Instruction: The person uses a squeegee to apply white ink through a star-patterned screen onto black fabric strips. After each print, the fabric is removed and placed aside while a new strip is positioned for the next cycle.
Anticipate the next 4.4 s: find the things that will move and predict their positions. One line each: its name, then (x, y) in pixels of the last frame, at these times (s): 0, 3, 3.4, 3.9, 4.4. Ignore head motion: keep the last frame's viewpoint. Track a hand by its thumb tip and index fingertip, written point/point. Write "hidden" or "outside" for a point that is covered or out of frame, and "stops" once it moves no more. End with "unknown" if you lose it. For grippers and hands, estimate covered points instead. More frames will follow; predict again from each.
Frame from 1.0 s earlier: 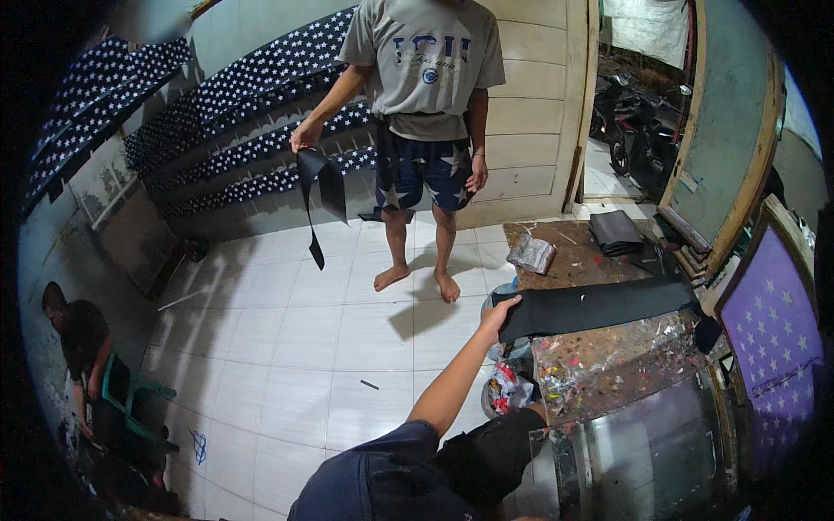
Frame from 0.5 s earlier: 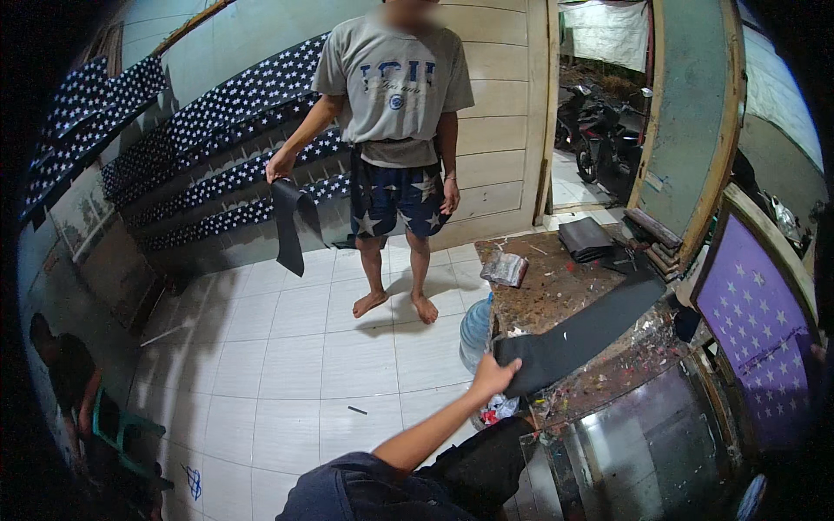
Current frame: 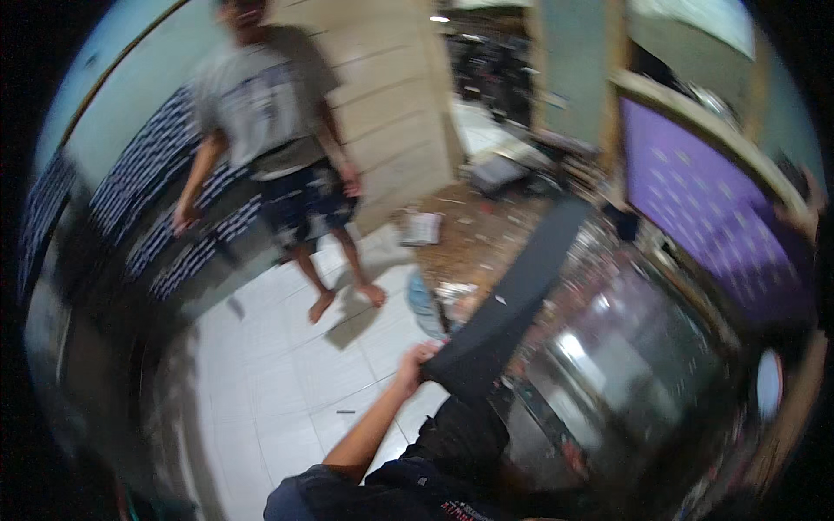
black fabric strip: (511, 300) (613, 377) (615, 376) (600, 377) (599, 381)
wood-framed purple star screen: (710, 215) hidden (728, 215) stops
left hand: (434, 344)/(444, 350) (590, 323)/(588, 303) (657, 352)/(637, 303) (684, 286)/(679, 270) (685, 282)/(681, 275)

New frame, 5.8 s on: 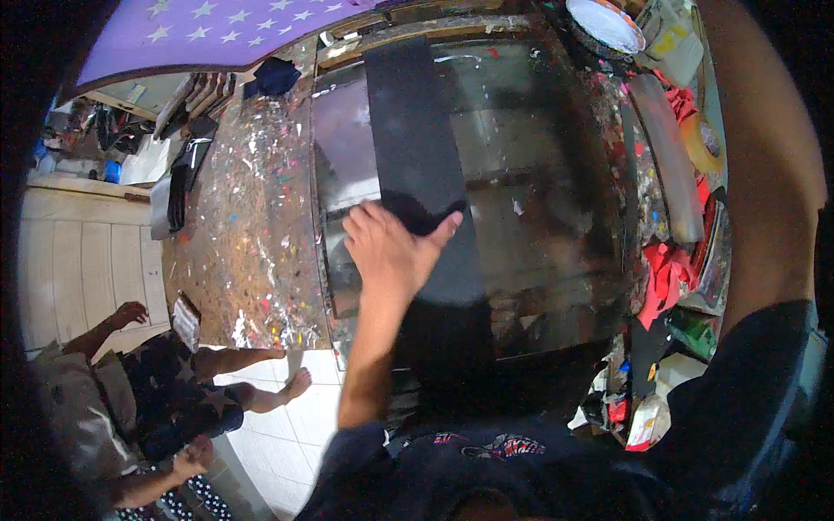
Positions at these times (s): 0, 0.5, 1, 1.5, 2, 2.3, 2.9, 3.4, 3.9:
black fabric strip: (433, 215) (430, 217) (429, 220) (430, 201) (432, 203) (462, 210) (474, 218) (472, 214) (472, 211)
left hand: (450, 216)/(364, 205) (456, 245)/(381, 235) (459, 239)/(377, 230) (436, 214)/(377, 221) (398, 226)/(385, 219) (431, 248)/(418, 235) (446, 264)/(433, 249) (444, 266)/(433, 254) (458, 112)/(442, 95)

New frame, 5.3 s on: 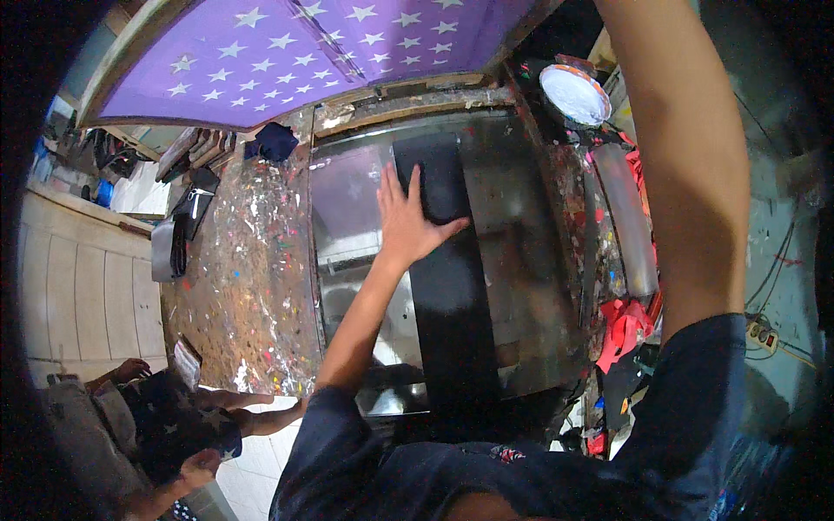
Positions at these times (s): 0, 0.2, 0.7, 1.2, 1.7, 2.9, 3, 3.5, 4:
black fabric strip: (450, 274) (449, 380) stops
wood-framed purple star screen: hidden (318, 35) (322, 30) (378, 224) (382, 234) (382, 234) (382, 234) (382, 234) (369, 230)
wooden squeegee: hidden hidden hidden (473, 290) (450, 297) (420, 133) (422, 164) (456, 312) (454, 308)
left hand: (463, 225)/(415, 164) (438, 285)/(414, 213) (439, 304)/(420, 231) (385, 346)/(350, 302) (397, 352)/(373, 322) (390, 365)/(355, 337) (390, 366)/(355, 338) (392, 354)/(358, 327) (367, 343)/(317, 305)

